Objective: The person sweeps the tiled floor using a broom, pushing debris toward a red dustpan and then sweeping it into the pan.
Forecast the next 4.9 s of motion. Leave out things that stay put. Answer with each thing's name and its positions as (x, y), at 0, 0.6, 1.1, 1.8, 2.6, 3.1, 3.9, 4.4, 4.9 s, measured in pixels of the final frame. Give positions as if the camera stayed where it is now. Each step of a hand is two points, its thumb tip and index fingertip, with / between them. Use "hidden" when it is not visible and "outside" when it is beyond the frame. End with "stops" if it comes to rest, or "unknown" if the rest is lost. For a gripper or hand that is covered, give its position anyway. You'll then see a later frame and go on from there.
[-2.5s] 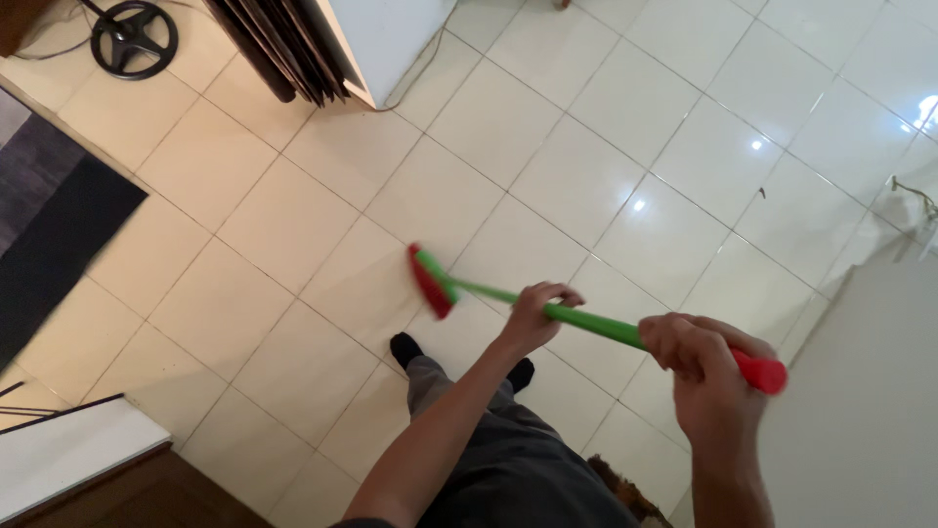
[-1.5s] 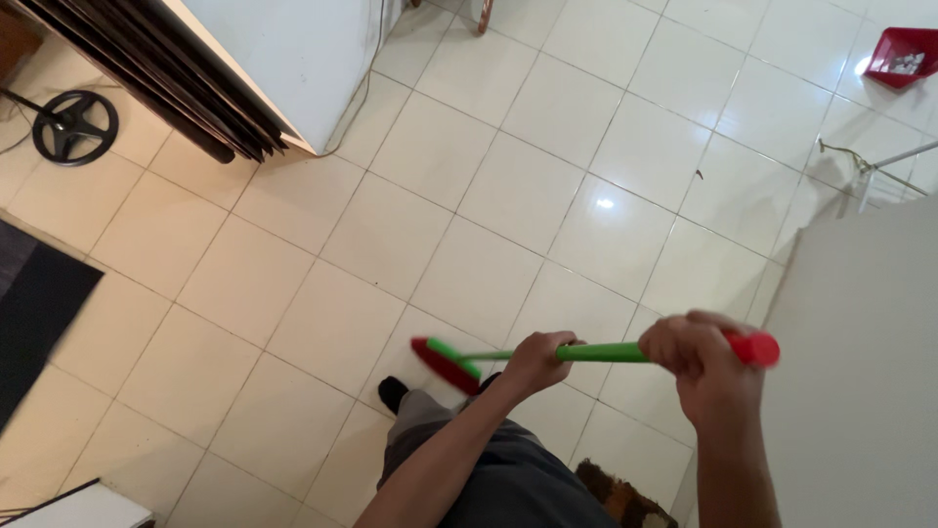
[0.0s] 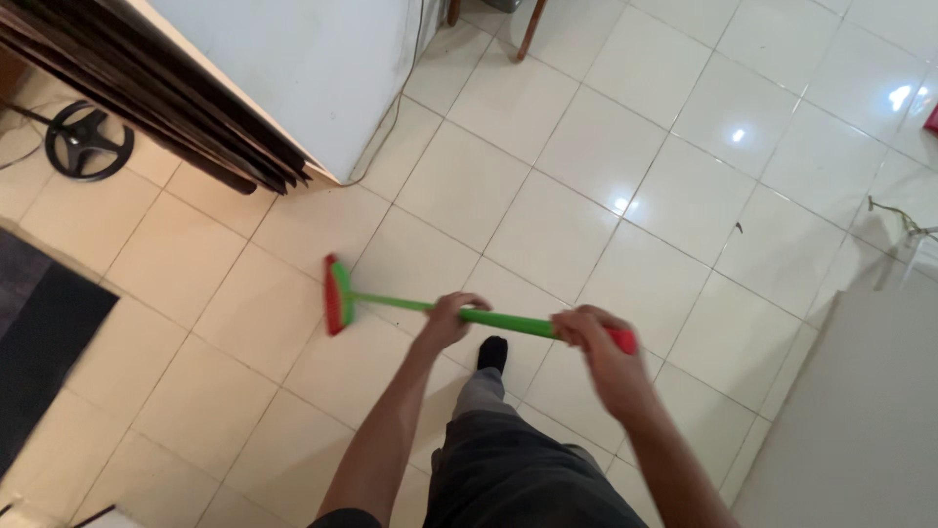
green and red broom: (476, 315) (605, 265) (591, 339) (652, 307) (702, 410) (695, 318) (739, 329) (781, 285) outside
left hand: (480, 308)/(487, 309) (623, 260)/(626, 263) (586, 345)/(591, 344) (674, 299)/(668, 304) (706, 421)/(684, 417) (705, 319)/(674, 316) (731, 326)/(699, 330) (760, 271)/(732, 279) (883, 410)/(869, 407)
right hand: (569, 309)/(563, 336) (669, 349)/(672, 358) (835, 322)/(803, 361) (760, 393)/(731, 409) (859, 524)/outside (770, 448)/(770, 491) (868, 389)/(845, 402) (887, 381)/(894, 412) outside

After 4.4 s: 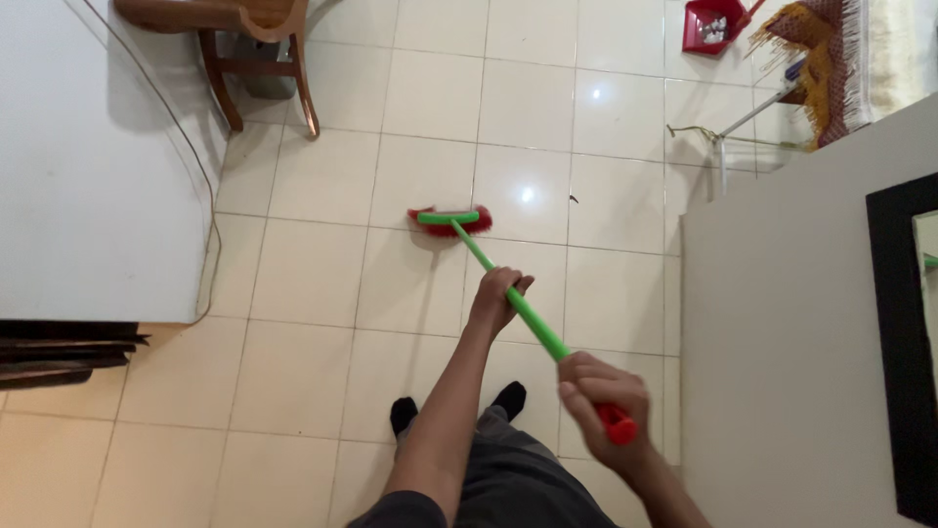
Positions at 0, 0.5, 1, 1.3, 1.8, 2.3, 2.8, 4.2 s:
green and red broom: (519, 301) (650, 361) (537, 299) (500, 240) (558, 260) (506, 199) (487, 152) (560, 27)
left hand: (532, 278)/(515, 292) (657, 366)/(648, 366) (555, 293)/(532, 306) (526, 241)/(501, 254) (580, 295)/(566, 297) (538, 213)/(518, 226) (503, 176)/(496, 169) (558, 52)/(565, 46)
right hand: (568, 381)/(582, 407) (757, 377)/(755, 386) (582, 353)/(598, 371) (524, 302)/(540, 324) (640, 186)/(626, 211) (523, 226)/(537, 247) (629, 39)/(636, 57) outside

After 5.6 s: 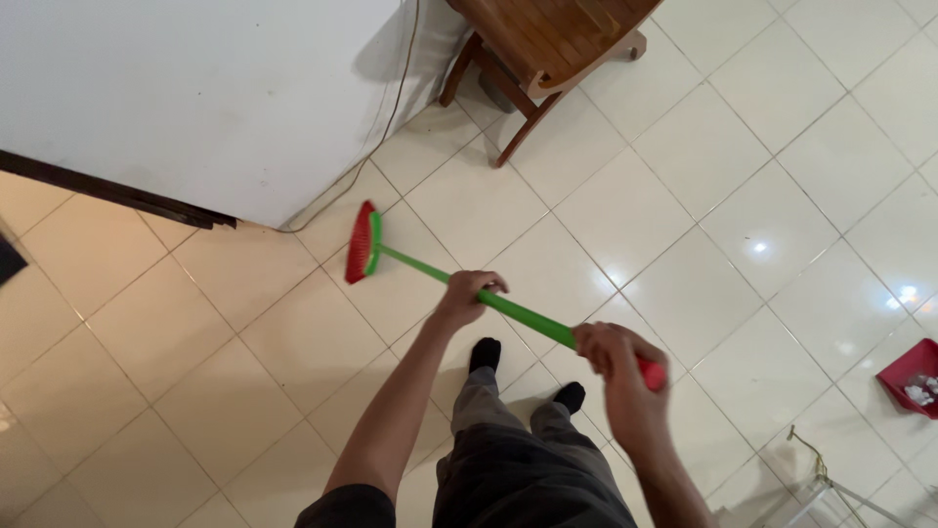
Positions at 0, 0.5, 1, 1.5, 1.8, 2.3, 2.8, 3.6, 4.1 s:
green and red broom: (491, 299) (586, 306) (618, 320) (500, 232) (535, 258) (603, 288) (512, 319) (637, 344) (648, 380)
left hand: (500, 290)/(503, 291) (608, 300)/(616, 303) (640, 331)/(639, 324) (510, 235)/(497, 230) (533, 260)/(534, 264) (625, 293)/(622, 294) (529, 313)/(503, 331) (657, 346)/(652, 350) (646, 385)/(635, 377)
right hand: (605, 334)/(603, 373) (654, 371)/(642, 370) (766, 489)/(769, 481) (566, 310)/(550, 311) (616, 321)/(601, 315) (617, 395)/(630, 416) (683, 335)/(663, 341) (692, 445)/(684, 455) outside

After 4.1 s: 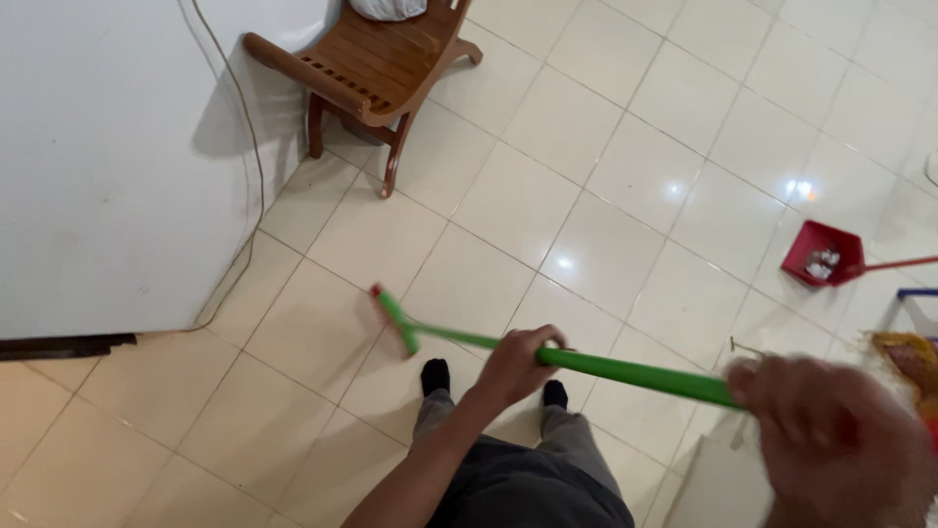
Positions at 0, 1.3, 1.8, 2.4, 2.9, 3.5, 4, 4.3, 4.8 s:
green and red broom: (557, 356) (554, 374) (567, 380) (679, 378) (585, 415) (658, 355) (530, 366) (404, 393) (518, 351)
left hand: (568, 358)/(558, 353) (526, 368)/(524, 368) (541, 366)/(546, 365) (663, 348)/(666, 352) (564, 398)/(570, 393) (654, 327)/(660, 331) (534, 358)/(535, 360) (411, 384)/(417, 382) (537, 337)/(541, 341)
right hand: (831, 386)/(815, 437) (665, 331)/(695, 352) (686, 340)/(720, 365) (860, 461)/(848, 452) (702, 343)/(733, 367) (783, 423)/(780, 418) (758, 289)/(746, 314) (502, 350)/(510, 363) (627, 407)/(611, 425)

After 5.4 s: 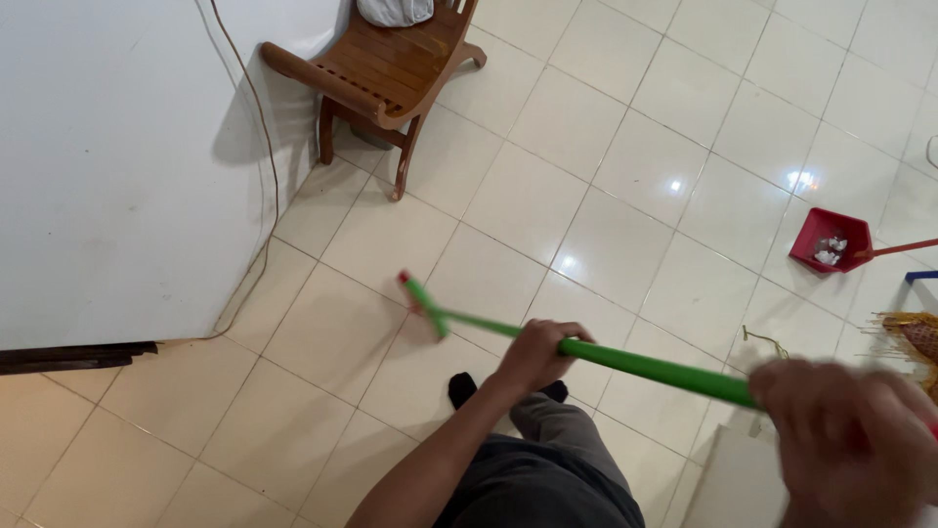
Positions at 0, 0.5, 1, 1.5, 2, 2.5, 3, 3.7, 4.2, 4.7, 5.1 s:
green and red broom: (575, 348) (504, 363) (633, 302) (700, 407) (661, 374) (716, 448) (663, 433) outside (771, 484) (857, 421) (885, 448)
left hand: (581, 350)/(584, 348) (506, 361)/(509, 360) (638, 298)/(643, 303) (687, 433)/(678, 434) (654, 396)/(627, 387) (710, 467)/(677, 451) (648, 440)/(623, 427) outside (734, 491)/(711, 475) (819, 432)/(788, 418) (829, 476)/(819, 470)
right hand: (800, 353)/(810, 382) (634, 323)/(634, 354) (722, 352)/(700, 350) outside (742, 483)/(739, 518) outside outside outside outside outside outside

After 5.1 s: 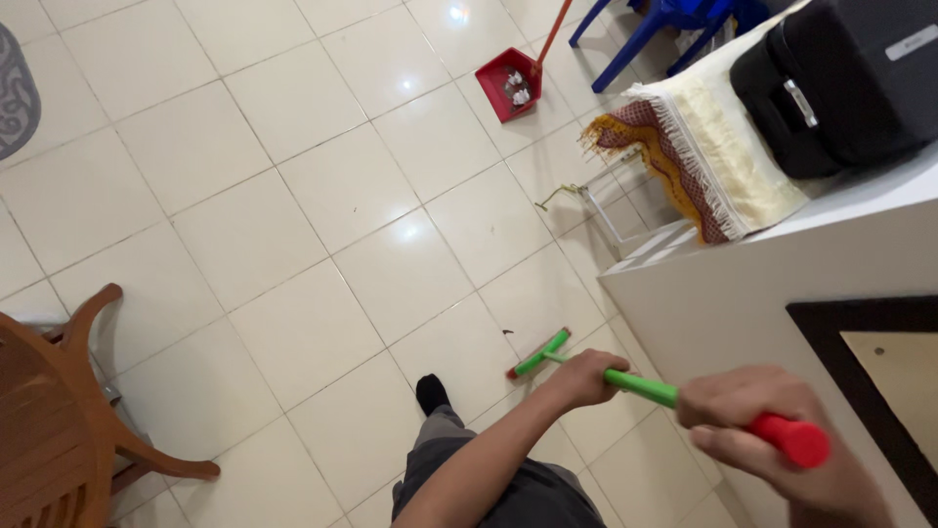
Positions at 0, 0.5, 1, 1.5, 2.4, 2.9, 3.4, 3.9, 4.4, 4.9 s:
green and red broom: (617, 378) (534, 303) (466, 358) (395, 379) (414, 338) (424, 326) (489, 200) (527, 198) (508, 266) (566, 161)
left hand: (628, 380)/(621, 378) (560, 298)/(546, 301) (489, 352)/(484, 350) (410, 362)/(414, 361) (433, 327)/(435, 337) (437, 321)/(440, 319) (497, 189)/(499, 193) (538, 212)/(531, 211) (510, 278)/(503, 275) (569, 159)/(570, 159)
right hand: (716, 446)/(736, 449) (661, 408)/(703, 415) (640, 252)/(655, 290) (451, 310)/(471, 331) (519, 191)/(543, 232) (469, 234)/(488, 248) (576, 151)/(565, 170) (674, 26)/(690, 65) (551, 156)/(578, 165) (677, 109)/(680, 116)

